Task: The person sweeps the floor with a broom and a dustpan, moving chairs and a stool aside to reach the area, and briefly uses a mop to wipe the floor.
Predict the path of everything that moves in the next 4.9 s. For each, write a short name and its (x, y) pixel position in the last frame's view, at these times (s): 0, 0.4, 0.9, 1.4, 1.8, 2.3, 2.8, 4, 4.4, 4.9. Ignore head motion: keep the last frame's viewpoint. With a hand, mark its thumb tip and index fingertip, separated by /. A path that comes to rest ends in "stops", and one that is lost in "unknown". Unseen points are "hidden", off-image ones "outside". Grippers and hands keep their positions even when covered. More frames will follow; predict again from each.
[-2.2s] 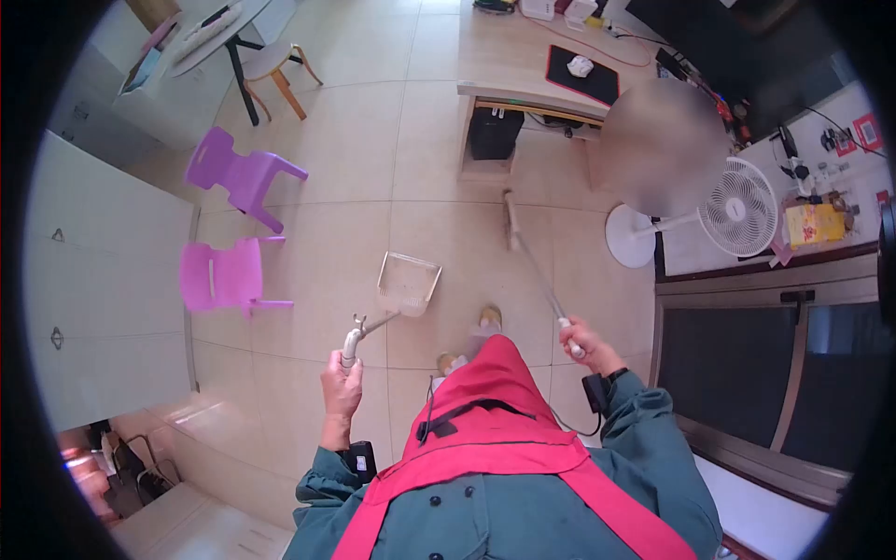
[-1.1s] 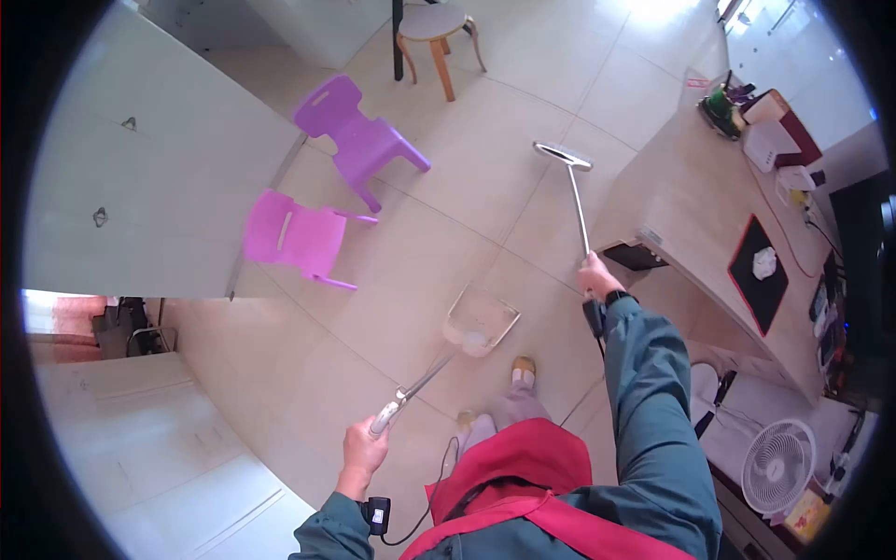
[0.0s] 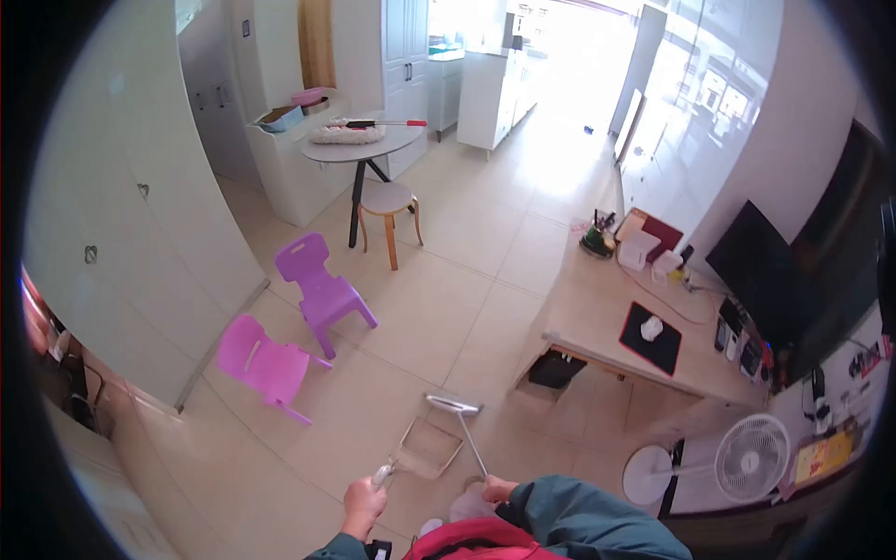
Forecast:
white broom with metal handle: (465, 426) (470, 474) outside (434, 456) (374, 492) outside (397, 543) (367, 425) (378, 405) (346, 391)
long-handled beige dustpan: (427, 451) (417, 475) (371, 512) (296, 540) outside outside outside (228, 520) (226, 505) (231, 492)
left hand: (382, 485)/(377, 488) (374, 504)/(363, 499) (306, 554)/(303, 554) outside outside unknown
right hand: (486, 492)/(483, 488) outside outside (471, 514)/(474, 506) (470, 547)/(461, 529) outside (477, 510)/(471, 508) (425, 456)/(426, 457) (420, 452)/(419, 451) (345, 411)/(346, 410)

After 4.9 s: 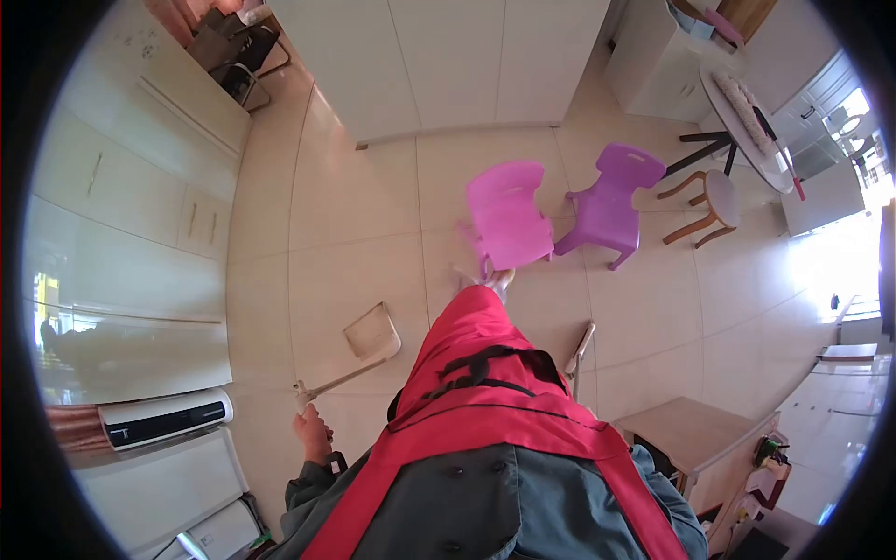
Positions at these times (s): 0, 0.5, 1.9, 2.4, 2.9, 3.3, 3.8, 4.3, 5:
white broom with metal handle: (578, 361) (592, 357) (572, 341) (437, 206) (528, 174) (384, 137) (468, 127) (539, 228) (660, 296)
long-handled beige dustpan: (371, 337) (381, 329) (384, 351) (411, 299) (427, 229) (431, 202) (445, 202) (455, 239) (481, 263)
pink plastic child's chair: (508, 218) (443, 225) (367, 245) stops
left hand: (310, 405)/(313, 413) (330, 404)/(334, 411) (333, 443)/(329, 450) (364, 418)/(361, 427) (399, 345)/(397, 355) (409, 305)/(408, 319) (402, 311)/(398, 320) (387, 314)/(376, 322) (411, 325)/(405, 333)
right hand: (559, 375)/(559, 374) (600, 423)/(602, 421) (581, 413)/(580, 408) (491, 255)/(490, 250) (568, 234)/(567, 231) (430, 163)/(433, 164) (514, 166)/(511, 160) (567, 307)/(567, 305) (657, 379)/(658, 376)

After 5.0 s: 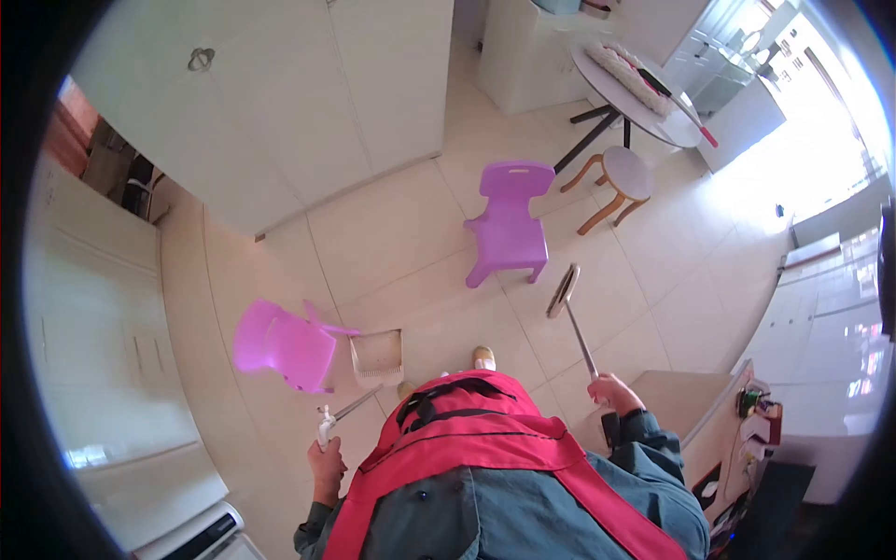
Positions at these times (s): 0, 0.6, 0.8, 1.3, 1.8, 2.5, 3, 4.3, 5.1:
white broom with metal handle: (573, 319) (522, 253) (488, 247) (389, 243) (388, 259) (372, 356) (289, 344) (564, 274) (574, 251)
long-handled beige dustpan: (377, 360) (369, 387) (353, 405) (311, 432) (281, 430) (253, 419) (243, 391) (494, 263) (520, 152)
purple plastic child's chair: (510, 225) (484, 221) (454, 216) (362, 218) (351, 228) (344, 219) stops
left hand: (336, 436)/(334, 443) (356, 488)/(359, 496) (358, 503)/(361, 509) (327, 489)/(332, 497) (283, 467)/(287, 475) (285, 459)/(286, 463) (266, 432)/(267, 435) (388, 349)/(378, 356) (455, 164)/(447, 166)
right hand: (593, 400)/(593, 396) (551, 331)/(550, 330) (520, 325)/(522, 326) (441, 300)/(447, 297) (461, 314)/(458, 307) (462, 375)/(461, 374) (330, 345)/(329, 344) (592, 345)/(593, 345) (587, 319)/(582, 324)

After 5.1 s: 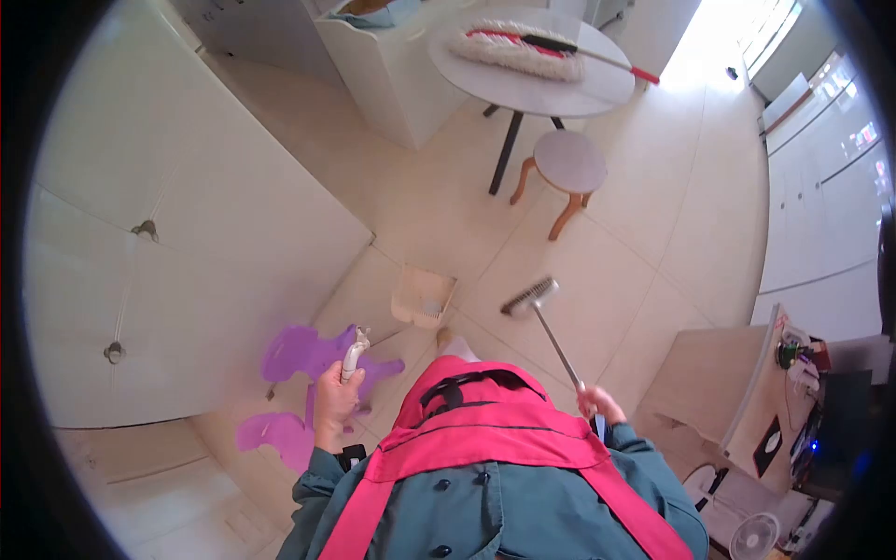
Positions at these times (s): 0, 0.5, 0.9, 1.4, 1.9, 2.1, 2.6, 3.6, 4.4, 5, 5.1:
white broom with metal handle: (543, 322) (480, 229) (470, 121) (452, 128) (389, 137) (364, 135) (429, 162) (527, 209) (534, 226) (519, 252) (513, 260)
long-handled beige dustpan: (421, 300) (377, 214) (388, 155) (379, 140) (366, 143) (368, 144) (382, 156) (421, 192) (434, 198) (437, 210) (433, 212)
left hand: (362, 371)/(357, 378) (338, 268)/(332, 273) (340, 206)/(334, 211) (320, 195)/(317, 196) (319, 197)/(317, 200) (321, 201)/(319, 203) (325, 211)/(324, 213) (352, 233)/(346, 236) (353, 232)/(348, 234) (351, 235)/(345, 239) (348, 238)/(342, 242)
right hand: (583, 392)/(579, 398) (532, 324)/(530, 317) (484, 177)/(485, 174) (456, 183)/(464, 176) (462, 166)/(454, 159) (409, 160)/(405, 155) (495, 201)/(488, 196) (506, 286)/(514, 275) (526, 305)/(529, 300) (521, 341)/(524, 333) (520, 353)/(523, 345)

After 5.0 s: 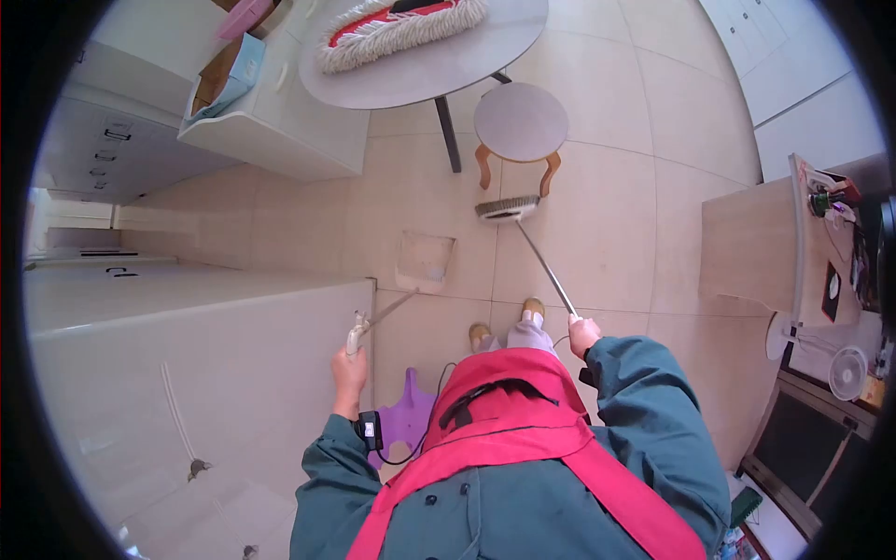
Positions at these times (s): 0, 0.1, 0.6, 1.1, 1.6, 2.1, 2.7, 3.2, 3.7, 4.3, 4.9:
white broom with metal handle: (529, 242) (528, 255) (488, 291) (604, 267) (675, 307) (617, 433) (664, 254) (644, 279) (709, 295) (723, 301) (741, 316)
long-handled beige dustpan: (424, 262) (421, 266) (411, 280) (483, 297) (620, 277) (683, 237) (660, 169) (654, 161) (665, 176) (669, 213) (674, 208)
left hand: (361, 348)/(358, 353) (361, 351)/(357, 355) (327, 358)/(324, 364) (389, 372)/(379, 367) (527, 286)/(507, 287) (608, 183)/(589, 179) (607, 119)/(595, 110) (606, 117)/(594, 110) (604, 125)/(588, 114) (588, 141)/(579, 135) (594, 146)/(586, 141)
right hand: (578, 332)/(577, 323) (583, 346)/(582, 336) (547, 387)/(540, 371) (647, 337)/(648, 331) (644, 430)/(651, 419) (574, 451)/(577, 452) (618, 295)/(621, 297) (602, 285)/(599, 287) (659, 350)/(663, 350) (699, 340)/(701, 341) (708, 324)/(709, 332)

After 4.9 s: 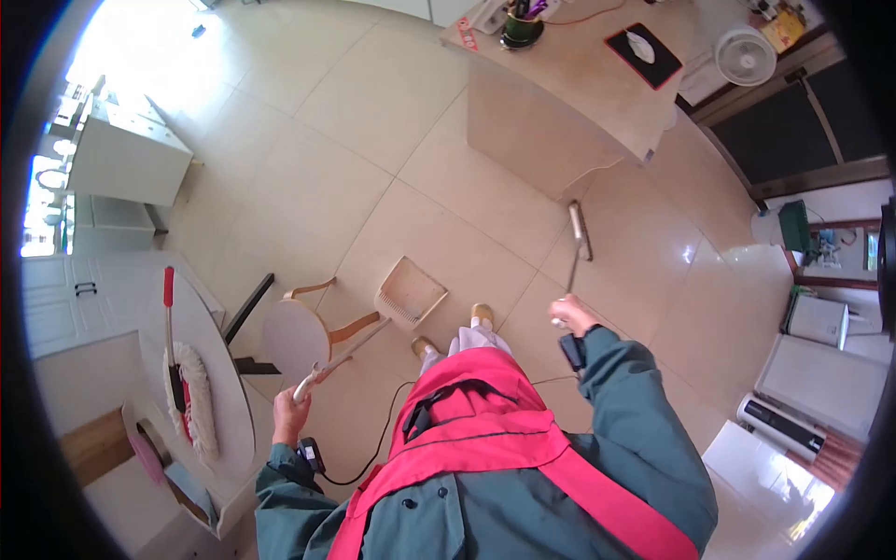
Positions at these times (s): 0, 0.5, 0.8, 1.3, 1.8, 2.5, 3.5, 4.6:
white broom with metal handle: (577, 252) (490, 250) (530, 293) (461, 259) (455, 326) (437, 276) (383, 153) (301, 81)
long-handled beige dustpan: (409, 294) (386, 315) (374, 325) (364, 331) (300, 310) (283, 330) (274, 180) (227, 123)
left hand: (308, 395)/(304, 394) (307, 396)/(303, 398) (311, 400)/(307, 401) (308, 402)/(302, 404) (268, 398)/(269, 402) (262, 415)/(264, 419) (236, 268)/(237, 274) (210, 160)/(209, 169)
right hand: (552, 310)/(561, 312) (535, 320)/(538, 322) (531, 348)/(533, 346) (512, 353)/(509, 337) (527, 450)/(528, 440) (511, 383)/(509, 363) (360, 172)/(363, 170) (331, 105)/(333, 108)

